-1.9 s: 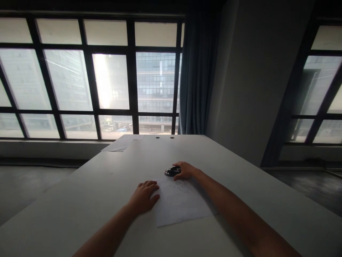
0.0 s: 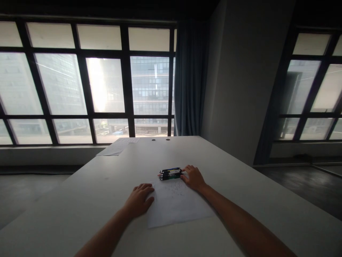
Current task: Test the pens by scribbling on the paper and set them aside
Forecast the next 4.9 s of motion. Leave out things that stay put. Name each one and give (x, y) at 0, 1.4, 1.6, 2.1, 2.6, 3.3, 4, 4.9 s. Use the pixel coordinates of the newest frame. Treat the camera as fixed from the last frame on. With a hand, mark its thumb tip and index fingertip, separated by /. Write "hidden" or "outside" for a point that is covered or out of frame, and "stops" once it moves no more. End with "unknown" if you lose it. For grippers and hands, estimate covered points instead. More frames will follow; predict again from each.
black click pen: hidden (187, 176) (187, 176) (164, 171) (167, 174) (173, 180) stops
left hand: (152, 197)/(155, 190) (153, 194)/(154, 187) (153, 191)/(153, 187) (165, 172)/(168, 173) (162, 174)/(163, 172) (167, 182)/(168, 177) (166, 182)/(166, 180) (168, 184)/(167, 180)
right hand: (182, 175)/(182, 171) (190, 177)/(188, 178) (188, 176)/(186, 177) (175, 177)/(174, 179) (183, 174)/(183, 177) (179, 179)/(177, 181) (179, 181)/(177, 181) (178, 180)/(178, 184)

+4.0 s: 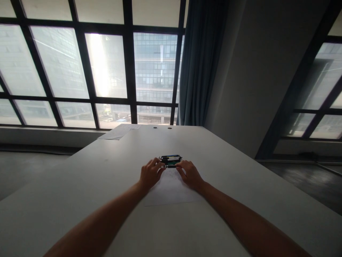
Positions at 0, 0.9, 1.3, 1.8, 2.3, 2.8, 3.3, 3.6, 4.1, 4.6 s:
left hand: (164, 167)/(164, 165) (166, 169)/(165, 165) (166, 168)/(166, 166) (167, 169)/(167, 166) (164, 167)/(169, 162) (169, 173)/(169, 167) (165, 168)/(165, 165) (168, 171)/(171, 165) (166, 173)/(169, 168) (166, 172)/(168, 170)
right hand: (177, 167)/(176, 167) (177, 166)/(176, 170) (178, 167)/(178, 170) (178, 168)/(178, 172) (178, 168)/(178, 174) (178, 167)/(177, 174) (181, 165)/(179, 169) (178, 165)/(177, 172) (176, 168)/(174, 172) (173, 171)/(173, 168)

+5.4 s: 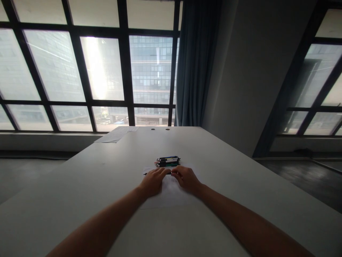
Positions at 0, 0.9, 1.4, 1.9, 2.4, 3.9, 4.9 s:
black click pen: (157, 172) (155, 174) (155, 175) (155, 175) (153, 178) stops
left hand: (161, 180)/(170, 172) (170, 177)/(167, 175) stops
right hand: (173, 173)/(172, 174) (172, 175)/(172, 177) (171, 176)/(171, 175) (174, 176)/(173, 174) (172, 176)/(171, 175) (187, 170)/(181, 170) (173, 176)/(172, 177)

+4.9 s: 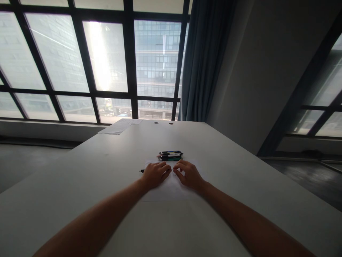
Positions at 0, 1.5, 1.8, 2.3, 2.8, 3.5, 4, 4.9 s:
left hand: (170, 170)/(169, 170) (170, 171)/(170, 170) (169, 171)/(171, 169) (170, 171)/(174, 169) (164, 164)/(166, 163) (165, 169)/(170, 168) (155, 165)/(163, 162) (163, 172)/(168, 171)
right hand: (175, 170)/(174, 171) (184, 167)/(184, 167) (184, 164)/(183, 164) (176, 169)/(175, 170) (189, 164)/(189, 165) (190, 166)/(189, 167) (191, 160)/(191, 162) (186, 168)/(186, 169)

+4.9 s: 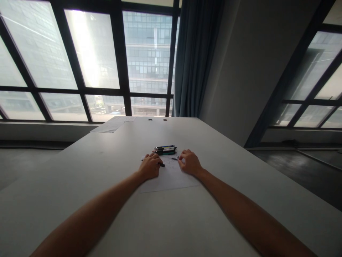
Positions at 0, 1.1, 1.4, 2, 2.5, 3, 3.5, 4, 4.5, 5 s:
black click pen: (154, 163) (148, 159) (147, 159) (148, 160) (152, 158) (153, 160) stops
left hand: (158, 165)/(163, 165) (154, 159)/(157, 157) (154, 158)/(157, 156) (154, 158)/(157, 156) (156, 159)/(163, 155) (157, 160)/(163, 158) (157, 161)/(164, 158) (157, 162)/(164, 159) (157, 163)/(164, 158) (162, 163)/(163, 161)
right hand: (179, 160)/(179, 161) (181, 156)/(180, 157) (181, 156)/(179, 157) (182, 155)/(180, 157) (177, 155)/(174, 149) (178, 158)/(176, 158) (173, 157)/(171, 159) (170, 158)/(169, 160) (170, 159)/(168, 159) (170, 161)/(167, 161)

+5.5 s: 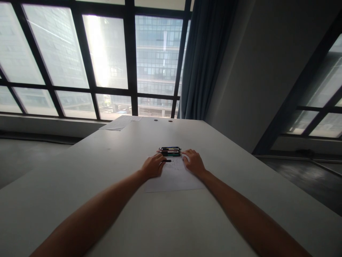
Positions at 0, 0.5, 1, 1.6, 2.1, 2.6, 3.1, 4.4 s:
black click pen: (159, 161) (160, 160) (161, 161) (164, 162) (165, 162) (166, 162) (169, 162) (199, 149)
right hand: (185, 157)/(181, 153) (179, 159)/(177, 158) (175, 161)/(174, 161) (174, 163)/(174, 162) (174, 163)/(174, 162) (174, 163)/(174, 163) (174, 162)/(174, 165) (205, 136)/(202, 149)

